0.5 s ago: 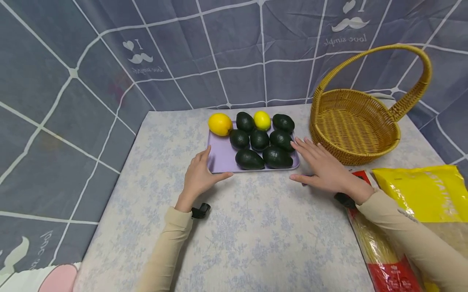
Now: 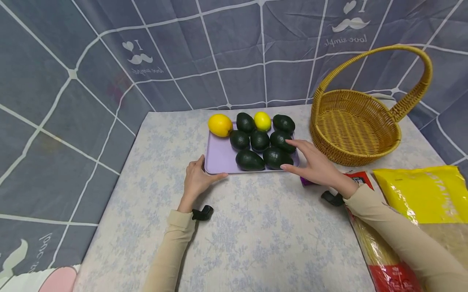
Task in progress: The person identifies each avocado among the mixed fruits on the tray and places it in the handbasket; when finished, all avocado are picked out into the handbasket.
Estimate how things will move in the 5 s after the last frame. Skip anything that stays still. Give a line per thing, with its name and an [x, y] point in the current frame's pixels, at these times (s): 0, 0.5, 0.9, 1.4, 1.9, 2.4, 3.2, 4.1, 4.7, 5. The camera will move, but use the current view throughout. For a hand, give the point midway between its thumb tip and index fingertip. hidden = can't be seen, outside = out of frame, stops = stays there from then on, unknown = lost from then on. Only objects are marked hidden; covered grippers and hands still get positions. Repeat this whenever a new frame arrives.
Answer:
dark green avocado: [277, 158] [277, 158] [277, 158] [276, 157] [275, 157] [276, 156] [276, 157] [279, 153] [285, 145] [291, 141]
right hand: [283, 154] [277, 153] [272, 156] [269, 158] [269, 159] [270, 159] [270, 158] [276, 153] [284, 142] [290, 136]

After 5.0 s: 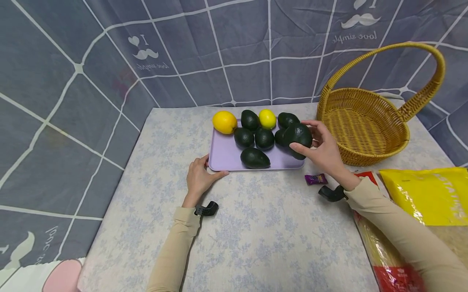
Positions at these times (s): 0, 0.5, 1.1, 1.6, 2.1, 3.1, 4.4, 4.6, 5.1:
dark green avocado: [298, 140] [315, 130] [340, 117] [361, 109] [366, 99] [362, 93] [345, 107] stops
right hand: [296, 135] [314, 122] [341, 111] [364, 103] [369, 92] [364, 84] [344, 99] stops

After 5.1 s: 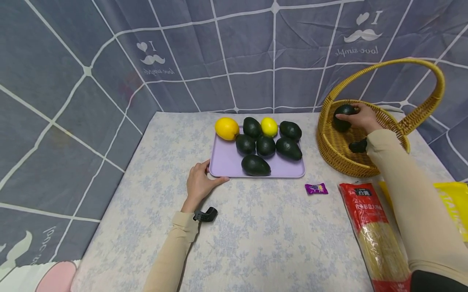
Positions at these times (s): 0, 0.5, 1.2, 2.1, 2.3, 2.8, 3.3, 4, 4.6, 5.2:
right hand: [343, 108] [344, 107] [346, 109] [347, 109] [347, 109] [348, 111] [345, 113] [304, 130] [275, 141] [260, 147]

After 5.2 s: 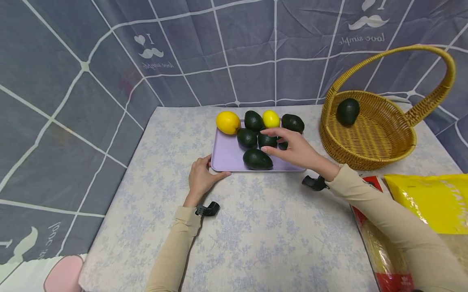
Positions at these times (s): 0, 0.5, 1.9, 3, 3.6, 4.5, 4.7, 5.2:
dark green avocado: [257, 160] [257, 160] [257, 160] [254, 158] [255, 159] [258, 154] [258, 153] [262, 148]
right hand: [261, 142] [256, 146] [248, 156] [245, 158] [246, 158] [249, 153] [250, 152] [253, 147]

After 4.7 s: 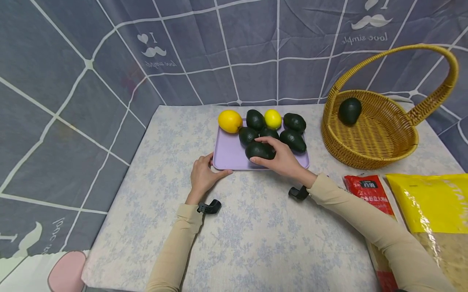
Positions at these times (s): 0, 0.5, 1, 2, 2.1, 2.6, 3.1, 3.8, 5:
dark green avocado: [260, 152] [264, 147] [269, 142] [295, 125] [299, 123] [315, 118] [333, 114] [361, 112] [393, 102]
right hand: [252, 150] [255, 146] [262, 140] [291, 119] [294, 117] [312, 112] [331, 106] [359, 103] [395, 92]

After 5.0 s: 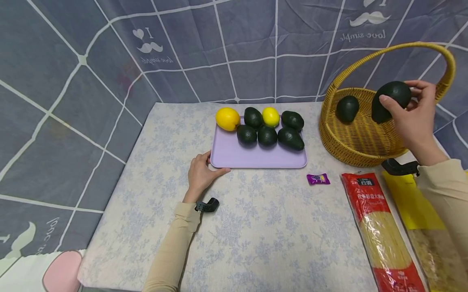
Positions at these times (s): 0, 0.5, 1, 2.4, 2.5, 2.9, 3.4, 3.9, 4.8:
dark green avocado: [390, 101] [384, 101] [378, 103] [373, 105] stops
right hand: [394, 90] [385, 90] [377, 93] [374, 96] stops

